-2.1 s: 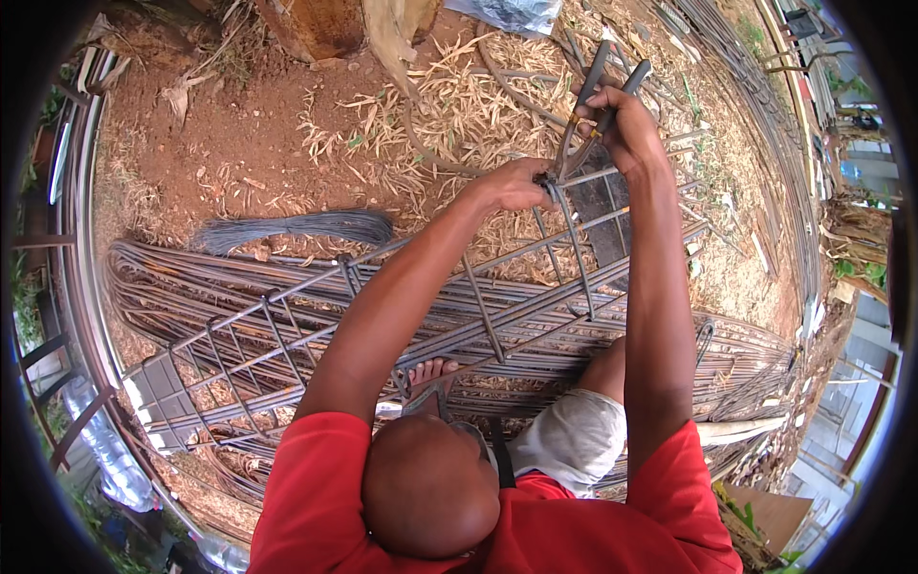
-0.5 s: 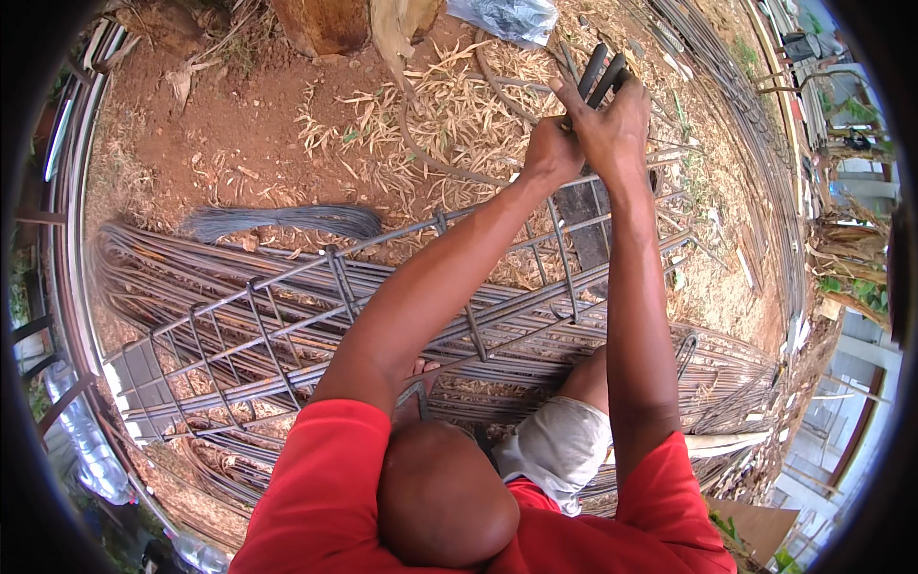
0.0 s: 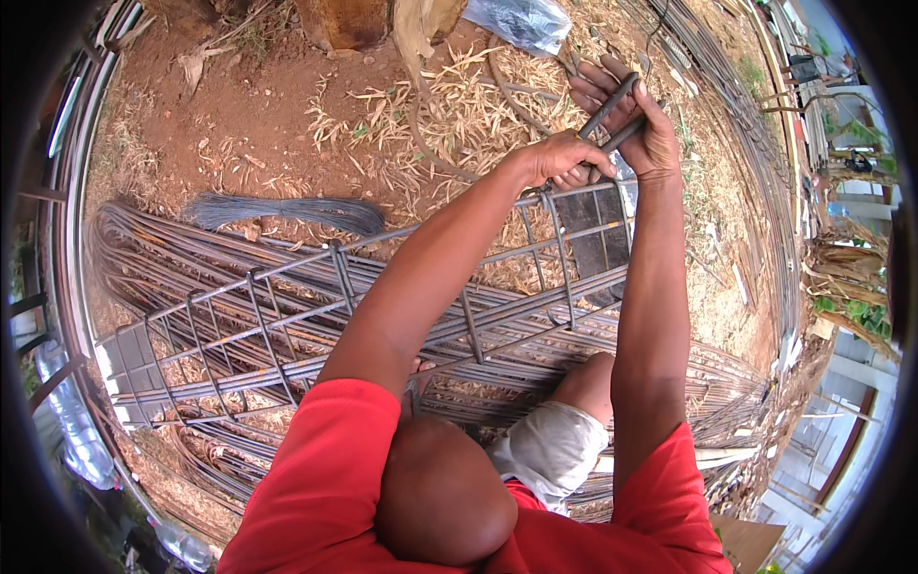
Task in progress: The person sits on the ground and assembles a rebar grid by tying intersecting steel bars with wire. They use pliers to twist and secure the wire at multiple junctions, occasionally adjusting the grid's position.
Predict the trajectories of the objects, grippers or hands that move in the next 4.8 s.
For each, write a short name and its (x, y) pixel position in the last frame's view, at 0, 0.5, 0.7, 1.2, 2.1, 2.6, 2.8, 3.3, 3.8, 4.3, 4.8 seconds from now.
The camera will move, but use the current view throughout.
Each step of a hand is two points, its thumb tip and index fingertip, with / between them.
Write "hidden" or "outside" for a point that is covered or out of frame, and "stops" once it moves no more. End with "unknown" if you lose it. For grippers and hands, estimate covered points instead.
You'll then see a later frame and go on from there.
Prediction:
black-handled pliers with yellow bands: (595, 135) (597, 125) (596, 132) (594, 133) (655, 257) (499, 323) (432, 346) (417, 353) (510, 306) (488, 305) (491, 318)
thin piece of tie wire: hidden hidden hidden hidden hidden hidden hidden (306, 230) (451, 204) (462, 191) (471, 181)
left hand: (613, 169)/(592, 175) (614, 137)/(598, 141) (626, 165)/(601, 158) (624, 167)/(595, 159) (655, 290)/(640, 259) (493, 280)/(480, 293) (450, 319)/(426, 305) (239, 191)/(274, 189) (419, 187)/(426, 188) (500, 204)/(490, 191) (493, 216)/(481, 207)
right hand: (631, 76)/(598, 66) (585, 58)/(602, 78) (636, 46)/(589, 61) (660, 51)/(605, 67) (766, 216)/(742, 243) (595, 300)/(569, 305) (475, 369)/(485, 362) (434, 401)/(425, 373) (502, 350)/(523, 331) (501, 352)/(515, 347) (567, 402)/(584, 413)

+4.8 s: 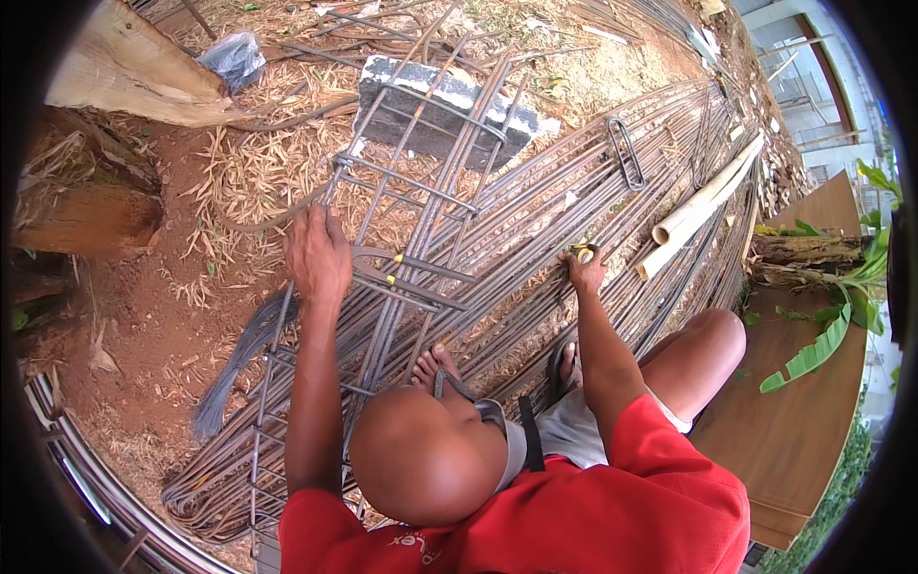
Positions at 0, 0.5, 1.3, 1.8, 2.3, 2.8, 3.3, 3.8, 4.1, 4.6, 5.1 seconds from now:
yellow tape measure: (584, 254) (533, 171) (525, 170) stops
thin piece of tie wire: (294, 212) (288, 213) (301, 240) (420, 74) (460, 46) (406, 84) (397, 102) (371, 108) (365, 107) (370, 111) (373, 110)
left hand: (331, 214)/(322, 217) (337, 212)/(328, 206) (289, 265)/(289, 256) (366, 101)/(376, 115) (429, 55)/(412, 78) (361, 104)/(354, 126) (361, 99)/(356, 121) (341, 97)/(337, 101) (340, 90)/(336, 95) (369, 130)/(358, 124) (377, 129)/(363, 124)
right hand: (567, 255)/(590, 247) (537, 183)/(555, 166) (332, 237)/(328, 218) (493, 62)/(472, 60) (506, 38)/(485, 39) (492, 64)/(480, 73) (462, 94)/(449, 102) (404, 102)/(397, 104) (385, 102)/(390, 107) (386, 102)/(380, 106) (377, 99)/(386, 103)

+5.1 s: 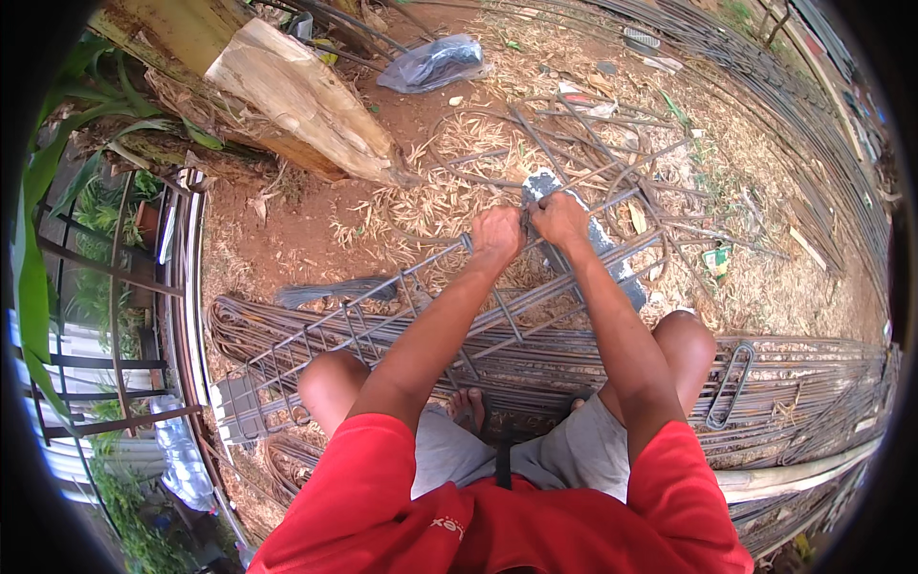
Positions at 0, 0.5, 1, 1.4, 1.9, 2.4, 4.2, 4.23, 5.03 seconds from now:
thin piece of tie wire: (526, 212) (522, 212) (522, 208) (537, 205) (545, 189) (538, 187) (544, 183) (542, 182) (544, 175)
left hand: (520, 229)/(515, 218) (522, 216)/(513, 209) (521, 194)/(523, 198) (528, 190)/(529, 191) (538, 192)/(538, 192) (547, 192)/(545, 190) (545, 168)/(547, 189) (545, 166)/(548, 190) (528, 164)/(537, 181)
right hand: (531, 206)/(541, 212) (526, 211)/(540, 218) (527, 213)/(543, 216) (545, 221)/(553, 219) (549, 174)/(544, 182) (523, 186)/(536, 187) (552, 201)/(544, 200) (553, 201)/(546, 201) (538, 217)/(541, 202)

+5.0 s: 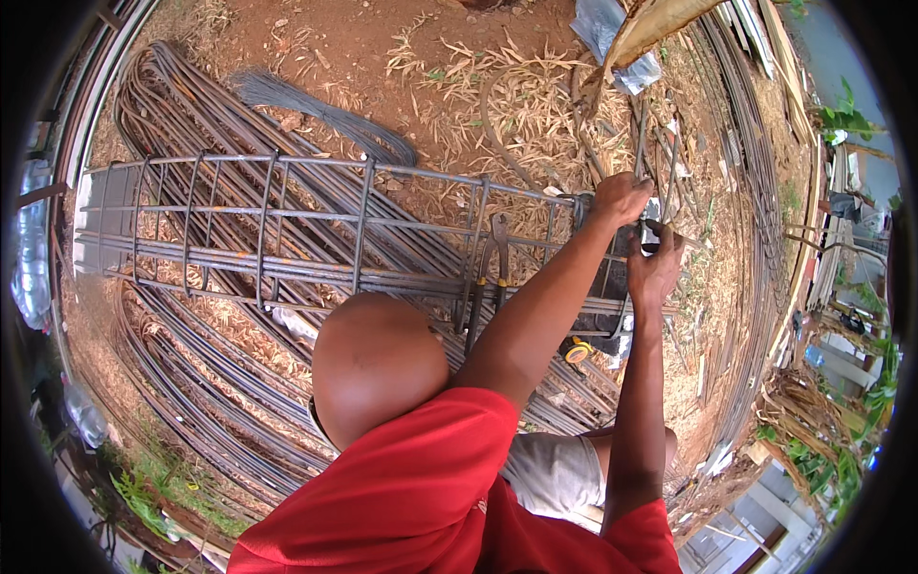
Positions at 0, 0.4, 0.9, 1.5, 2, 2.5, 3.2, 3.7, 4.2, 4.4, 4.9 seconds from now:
black-handled pliers with yellow bands: (492, 284) (492, 284) (572, 353) (712, 362) (705, 274) (689, 198) (686, 198) (683, 195) (670, 183) (650, 166) (651, 166)
thin piece of tie wire: (648, 201) (638, 217) (637, 221) (633, 221) (636, 222) (639, 220) (638, 221) (636, 220) (638, 221) hidden hidden
left hand: (650, 184)/(632, 194) (635, 210)/(634, 204) (626, 228)/(631, 213) (626, 228)/(630, 213) (625, 228)/(631, 214) (625, 227)/(631, 215) (626, 229)/(630, 215) (626, 227)/(632, 208) (627, 225)/(630, 209) (627, 227)/(626, 212) (644, 235)/(628, 206)
right hand: (632, 239)/(643, 229) (466, 364)/(487, 324) (562, 391)/(573, 359) (736, 393)/(753, 372) (756, 262)/(739, 231) (719, 168)/(708, 164) (718, 169)/(708, 168) (712, 163)/(700, 166) (685, 127)/(679, 141) (645, 118)/(646, 132) (658, 128)/(660, 143)

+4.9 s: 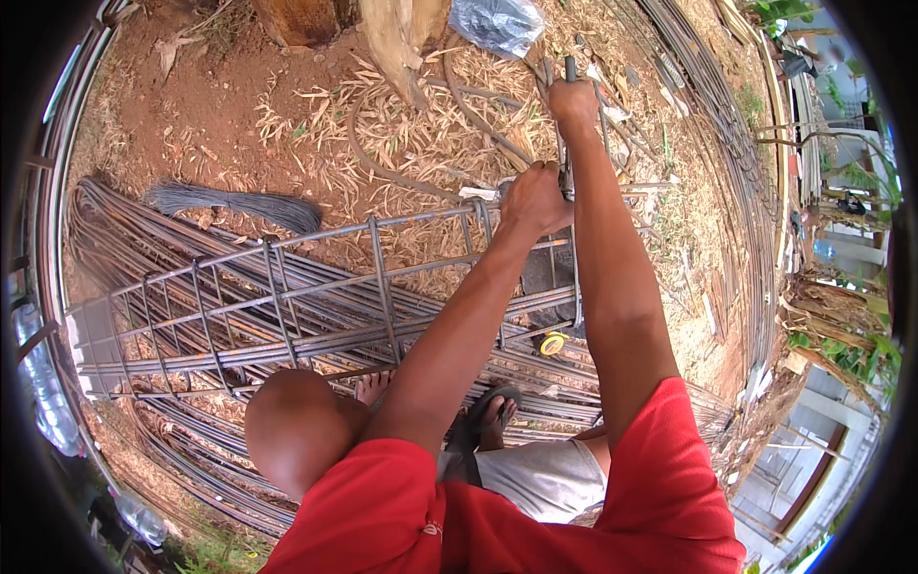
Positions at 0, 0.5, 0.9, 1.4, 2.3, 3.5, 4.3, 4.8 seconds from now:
black-handled pliers with yellow bands: (567, 126) (638, 163) (618, 158) (629, 190) (638, 155) (676, 252) (632, 203) (621, 186)
thin piece of tie wire: hidden hidden hidden hidden hidden hidden (659, 308) (652, 333)
left hand: (574, 207)/(550, 180) (618, 183)/(609, 169) (623, 193)/(607, 181) (610, 213)/(607, 177) (642, 191)/(631, 182) (651, 255)/(663, 240) (646, 244)/(627, 222) (647, 229)/(623, 209)
right hand: (560, 83)/(571, 97) (655, 127)/(666, 148) (677, 122)/(658, 113) (700, 157)/(684, 178) (700, 97)/(674, 123) (728, 292)/(716, 290) (693, 323)/(679, 323) (664, 346)/(649, 346)

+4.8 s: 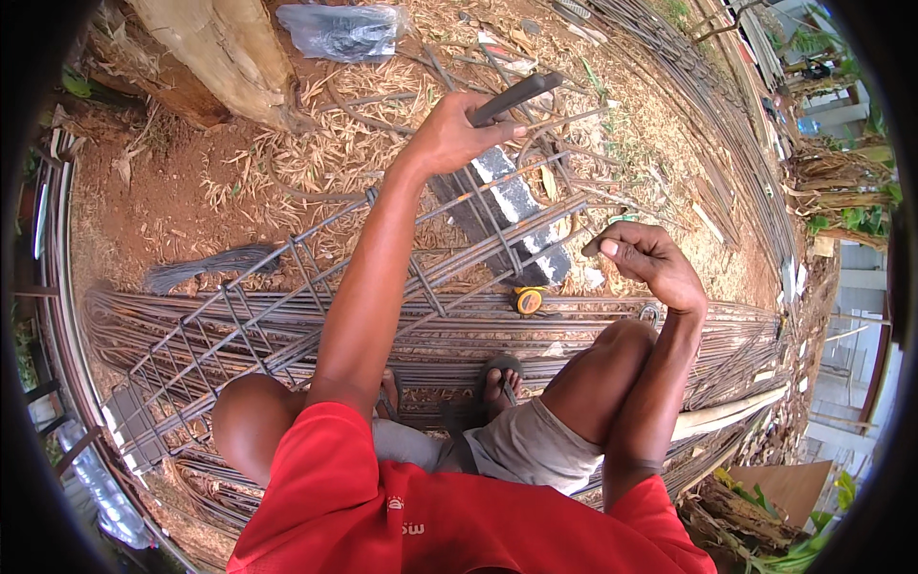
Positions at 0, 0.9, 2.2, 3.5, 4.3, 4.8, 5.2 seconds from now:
black-handled pliers with yellow bands: (485, 112) (482, 104) (587, 164) (584, 190) (599, 219) (494, 75) (652, 133)
thin piece of tie wire: (587, 238) (629, 167) (643, 178) (716, 180) (714, 213) (674, 220) hidden
left hand: (527, 137)/(505, 133) (514, 122)/(495, 126) (614, 194)/(613, 184) (617, 210)/(627, 216) (634, 210)/(633, 219) (539, 73)/(530, 77) (677, 156)/(600, 121)
right hand: (603, 245)/(593, 254) (660, 176)/(657, 181) (684, 162)/(671, 144) (729, 182)/(729, 156) (762, 199)/(756, 165) (730, 187)/(712, 182) (636, 161)/(632, 145)

